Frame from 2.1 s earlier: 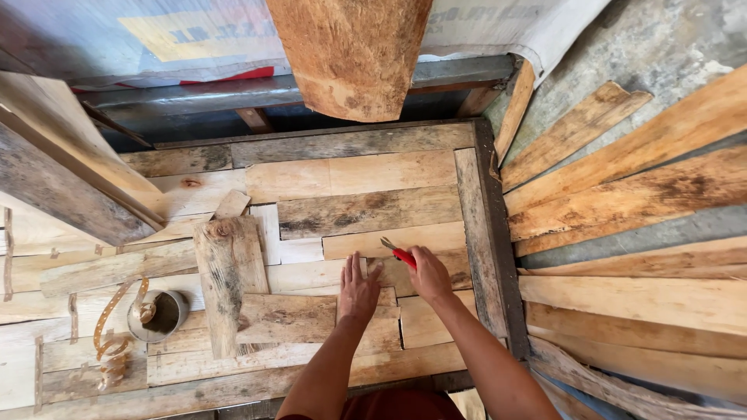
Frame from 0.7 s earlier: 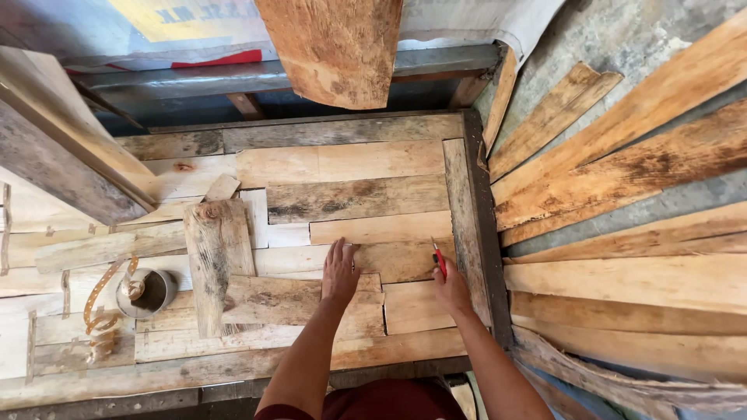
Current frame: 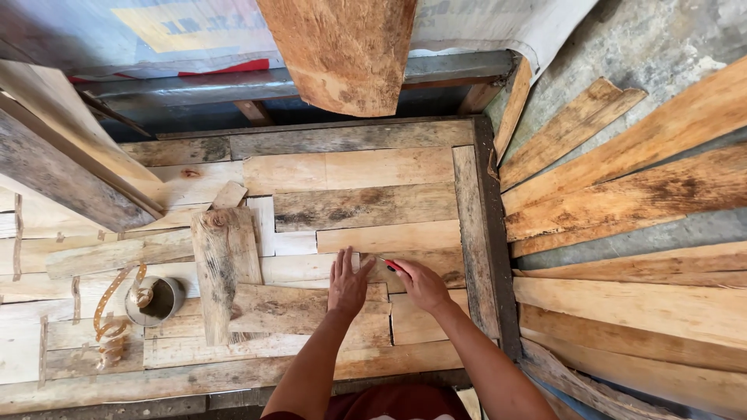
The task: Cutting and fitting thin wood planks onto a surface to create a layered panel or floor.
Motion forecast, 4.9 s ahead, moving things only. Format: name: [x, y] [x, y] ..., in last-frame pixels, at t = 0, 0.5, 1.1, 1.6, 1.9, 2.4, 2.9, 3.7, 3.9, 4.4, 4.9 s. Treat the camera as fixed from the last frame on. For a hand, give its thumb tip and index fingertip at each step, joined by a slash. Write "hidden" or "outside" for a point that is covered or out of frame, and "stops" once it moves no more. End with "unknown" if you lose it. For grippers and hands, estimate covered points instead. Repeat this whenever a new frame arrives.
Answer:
red utility knife: [396, 268] [380, 252] [376, 252] [377, 252] [376, 252] [378, 252] [377, 252] [373, 252] [374, 251] stops
right hand: [398, 271]/[394, 258] [388, 254]/[380, 245] [390, 251]/[374, 245] [390, 255]/[379, 245] [387, 254]/[378, 246] [387, 254]/[377, 246] [388, 255]/[377, 247] [388, 251]/[375, 244] [392, 251]/[377, 244] [395, 252]/[379, 245] [398, 251]/[382, 244]

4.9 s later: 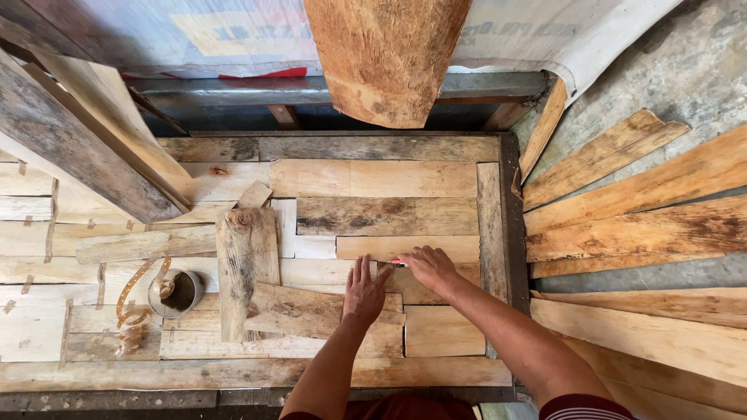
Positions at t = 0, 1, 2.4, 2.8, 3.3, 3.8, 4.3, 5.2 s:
red utility knife: [399, 260] [418, 260] [434, 260] [444, 260] [450, 260] [456, 259] [464, 258] [476, 259]
left hand: [378, 285]/[390, 266] [378, 285]/[389, 264] [414, 294]/[419, 269] stops
right hand: [418, 263]/[402, 255] [437, 261]/[421, 254] [445, 261]/[436, 261] [455, 261]/[451, 262] [460, 259]/[455, 260] [465, 258]/[457, 258] [474, 258]/[465, 255] [488, 259]/[476, 255]

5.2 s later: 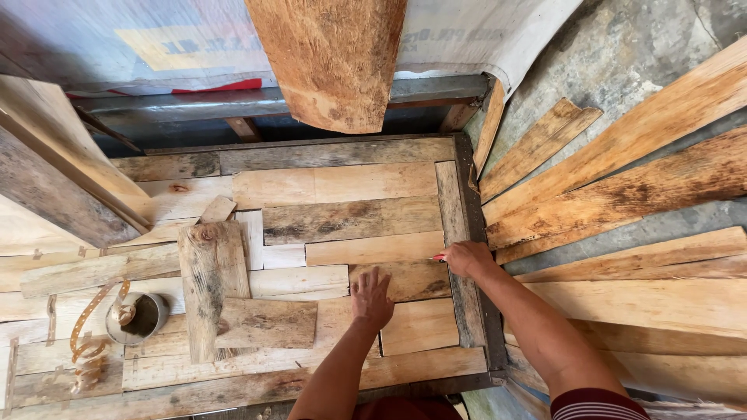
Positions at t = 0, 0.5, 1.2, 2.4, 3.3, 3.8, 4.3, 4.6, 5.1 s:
red utility knife: [441, 258] [448, 257] [452, 258] [456, 245] [364, 265] stops
right hand: [452, 257]/[442, 254] [461, 262]/[449, 257] [465, 263]/[455, 257] [463, 245]/[457, 248] [372, 263]/[365, 261] stops

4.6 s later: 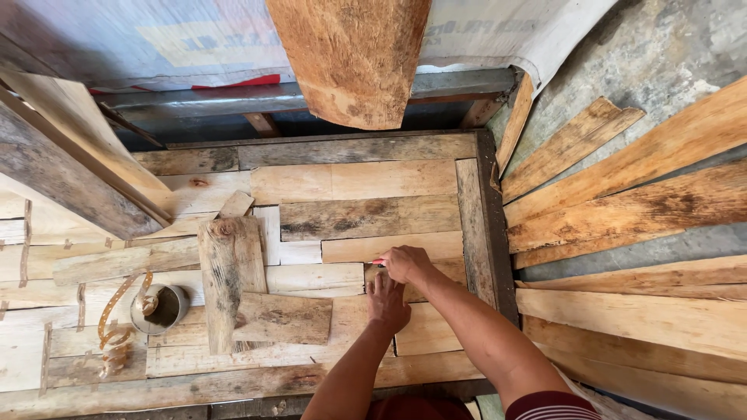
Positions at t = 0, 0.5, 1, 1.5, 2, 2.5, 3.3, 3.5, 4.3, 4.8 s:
red utility knife: [379, 261] [381, 261] [386, 262] [408, 260] [413, 259] [414, 250] [382, 261] [381, 261] [380, 260] [405, 258]
right hand: [388, 261]/[381, 257] [393, 263]/[386, 259] [401, 266]/[390, 262] [423, 265]/[412, 264] [425, 262]/[416, 259] [422, 251]/[415, 251] [391, 261]/[380, 259] [391, 261]/[379, 261] [392, 264]/[382, 259] [416, 258]/[406, 258]

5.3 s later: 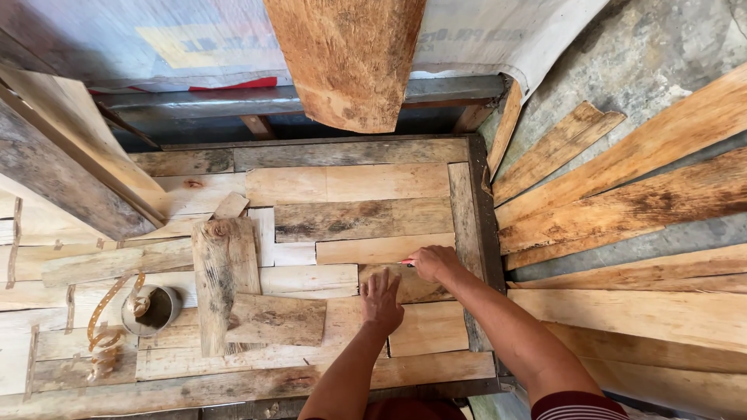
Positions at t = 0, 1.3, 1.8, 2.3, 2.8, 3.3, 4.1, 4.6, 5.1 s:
red utility knife: [409, 261] [444, 258] [468, 266] [474, 268] [478, 259] [445, 261] [422, 271] [419, 275] [411, 293]
short brown veneer piece with dark streak: [407, 283] [407, 283] [407, 283] [407, 283] [416, 274] [386, 236] stops
narrow pale veneer offcut strip: hidden hidden hidden hidden hidden [400, 265] [406, 271] [404, 274] [388, 289]
left hand: [397, 306]/[397, 273] [402, 299]/[399, 268] [403, 302]/[399, 257] [402, 283]/[398, 262] [372, 256]/[367, 244] [342, 240]/[344, 234] [346, 264]/[346, 256] [350, 279]/[351, 270] [339, 283]/[342, 278]
right hand: [420, 263]/[416, 265] [442, 267]/[449, 264] [460, 266]/[465, 267] [465, 268]/[467, 270] [465, 262]/[463, 263] [443, 258]/[446, 252] [424, 276]/[426, 266] [424, 286]/[425, 269] [410, 301]/[413, 287]

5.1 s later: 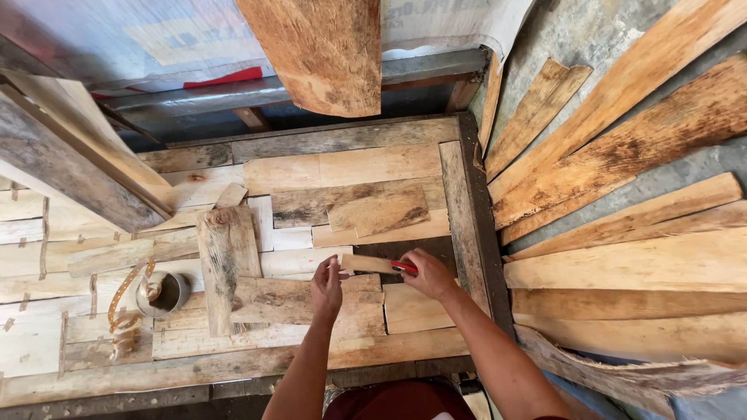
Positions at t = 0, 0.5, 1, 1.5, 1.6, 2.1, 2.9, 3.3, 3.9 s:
red utility knife: [403, 267] [396, 314] [422, 360] [419, 369] [418, 382] [433, 359] [422, 284] [434, 244] [428, 206]
narrow pale veneer offcut strip: [383, 265] [380, 329] [408, 366] [405, 380] [406, 397] hidden hidden hidden hidden
left hand: [333, 260]/[337, 257] [346, 316]/[344, 321] [360, 314]/[358, 296] [366, 328]/[365, 322] [372, 351]/[374, 349] [369, 352]/[367, 349] [336, 277]/[336, 271] [328, 240]/[326, 231] [327, 228]/[326, 219]
right hand: [403, 274]/[405, 261] [397, 328]/[399, 324] [415, 376]/[419, 372] [415, 386]/[420, 384] [416, 398]/[419, 393] [425, 376]/[436, 381] [415, 288]/[417, 286] [426, 247]/[428, 238] [422, 211]/[425, 218]

